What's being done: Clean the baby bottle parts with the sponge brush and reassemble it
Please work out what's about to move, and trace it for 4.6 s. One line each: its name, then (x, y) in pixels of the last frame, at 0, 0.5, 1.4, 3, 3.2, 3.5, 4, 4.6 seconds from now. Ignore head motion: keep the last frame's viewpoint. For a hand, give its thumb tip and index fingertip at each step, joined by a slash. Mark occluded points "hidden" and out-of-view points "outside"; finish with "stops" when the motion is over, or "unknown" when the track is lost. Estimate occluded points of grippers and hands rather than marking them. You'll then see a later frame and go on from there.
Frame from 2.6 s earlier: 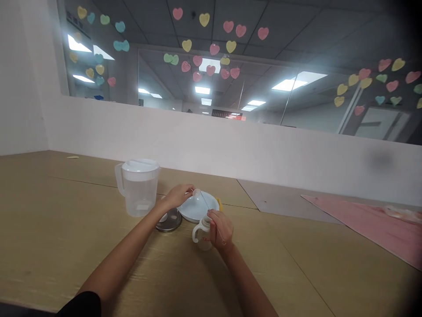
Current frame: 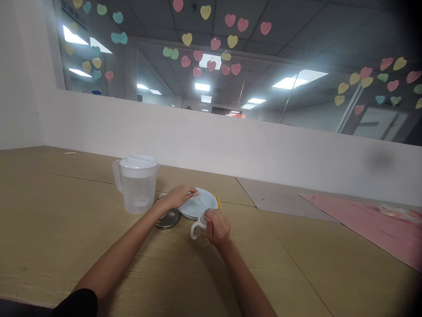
clear silicone nipple: (196, 193) (203, 201) (205, 200) (204, 206) (203, 204) (200, 201) (193, 203) (194, 200)
thin wire cleaning brush: (201, 203) (208, 205) (208, 205) (209, 208) (208, 207) (208, 205) (218, 214) hidden
left hand: (197, 193)/(199, 196) (204, 197)/(204, 203) (205, 199)/(205, 207) (206, 202)/(201, 207) (203, 201)/(198, 207) (200, 199)/(198, 203) (194, 199)/(192, 203) (195, 196)/(193, 200)
right hand: (209, 218)/(202, 215) (214, 214)/(207, 210) (209, 207)/(205, 196) (213, 211)/(207, 208) (213, 212)/(207, 209) (215, 211)/(208, 208) (221, 212)/(214, 210) (217, 202)/(213, 207)

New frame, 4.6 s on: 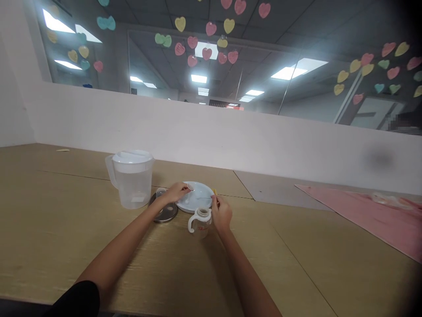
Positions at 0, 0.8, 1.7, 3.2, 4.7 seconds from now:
baby bottle with white handles: (201, 224) (201, 224) (201, 224) (201, 224) (191, 221)
clear silicone nipple: (192, 194) (206, 181) (190, 198) (211, 199) (196, 204)
white screw collar ring: (153, 206) (153, 206) (153, 206) (211, 206) (196, 211)
left hand: (192, 190)/(191, 194) (207, 187)/(207, 192) (189, 202)/(191, 198) (211, 192)/(209, 198) (194, 222)/(192, 201)
right hand: (215, 195)/(211, 200) (216, 196)/(211, 198) (208, 202)/(205, 201) (204, 207)/(217, 195) (192, 211)/(200, 203)

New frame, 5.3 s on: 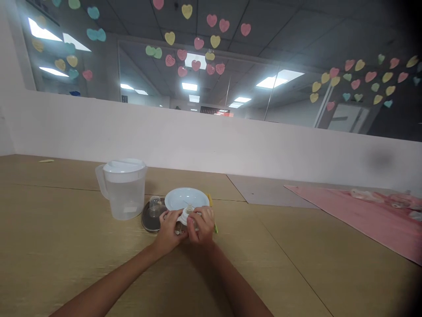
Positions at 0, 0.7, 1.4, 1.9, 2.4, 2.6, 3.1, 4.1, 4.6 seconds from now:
clear dome bottle cap: (155, 206) (155, 206) (155, 206) (155, 206) (155, 206) (155, 206) (155, 206) (181, 217) (188, 211)
left hand: (187, 226)/(186, 212) (183, 225)/(183, 210) (188, 227)/(185, 205) (186, 227)/(184, 206) (183, 228)/(184, 206) (184, 229)/(185, 205) (161, 206)/(162, 195) (181, 229)/(180, 216) (185, 225)/(181, 203)
right hand: (191, 218)/(189, 217) (184, 224)/(180, 222) (196, 212)/(195, 203) (185, 215)/(189, 205) (183, 213)/(191, 210) (183, 212)/(191, 209) (182, 212)/(192, 206) (183, 222)/(186, 207) (184, 214)/(192, 199)

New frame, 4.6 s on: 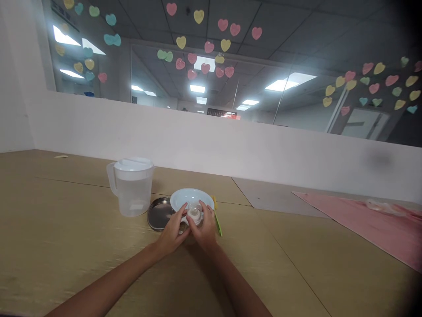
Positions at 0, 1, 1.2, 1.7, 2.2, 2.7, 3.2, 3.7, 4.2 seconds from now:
clear dome bottle cap: (194, 212) (195, 212) (195, 213) (197, 210) (218, 203) (214, 204) (206, 204) (198, 204) hidden
right hand: (190, 216)/(198, 201) (190, 216)/(199, 202) (189, 215)/(198, 203) (192, 211)/(199, 201) (210, 203)/(222, 195) (209, 206)/(213, 195) (208, 212)/(206, 196) (203, 208)/(206, 194) (205, 203)/(203, 196)

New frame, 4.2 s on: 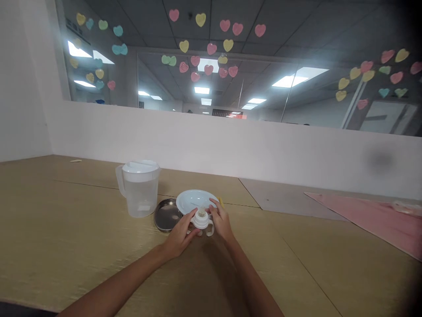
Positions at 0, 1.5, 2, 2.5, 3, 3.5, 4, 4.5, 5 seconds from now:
clear silicone nipple: (202, 212) (204, 212) (204, 215) (221, 199) (224, 200) (215, 207) (211, 209) (215, 206) (215, 203)
white screw collar ring: (201, 219) (204, 218) (202, 219) (214, 201) (217, 199) (210, 206) (205, 209) (209, 205) (209, 202)
left hand: (198, 229)/(197, 209) (204, 236)/(196, 207) (203, 234)/(196, 206) (203, 233)/(196, 206) (202, 233)/(197, 208) (201, 233)/(197, 209) (198, 225)/(198, 207) unknown
right hand: (210, 205)/(209, 198) (199, 224)/(200, 202) (203, 222)/(202, 203) (220, 202)/(217, 193) (220, 201)/(224, 195) (208, 208)/(213, 202) (209, 205)/(210, 210) (213, 203)/(213, 206) (213, 205)/(214, 201)

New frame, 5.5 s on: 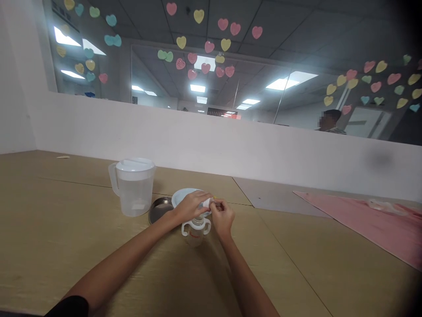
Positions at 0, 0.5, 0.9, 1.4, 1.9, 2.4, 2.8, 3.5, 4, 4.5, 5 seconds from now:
translucent plastic pitcher with lid: (135, 187) (135, 187) (135, 187) (135, 187) (135, 185) (135, 186) (152, 183) (153, 187) (154, 187) (156, 185) (165, 193)
clear silicone nipple: (212, 203) (213, 198) (208, 205) (205, 208) hidden hidden hidden hidden hidden hidden hidden
white screw collar ring: (206, 204) (205, 201) (185, 201) (186, 207) hidden hidden hidden hidden hidden hidden hidden
left hand: (211, 209)/(216, 198) (205, 204)/(208, 194) (191, 203)/(189, 195) (188, 204)/(187, 202) (146, 191)/(124, 179) (148, 194)/(118, 182) (155, 200)/(136, 180) (156, 202)/(145, 183) (155, 203)/(145, 183) (157, 203)/(141, 181) (159, 210)/(147, 187)
right hand: (213, 202)/(212, 201) (215, 197)/(214, 200) (208, 206)/(209, 201) (209, 207)/(204, 206) (195, 219)/(195, 213) (196, 217)/(195, 211) (194, 218)/(195, 211) stops

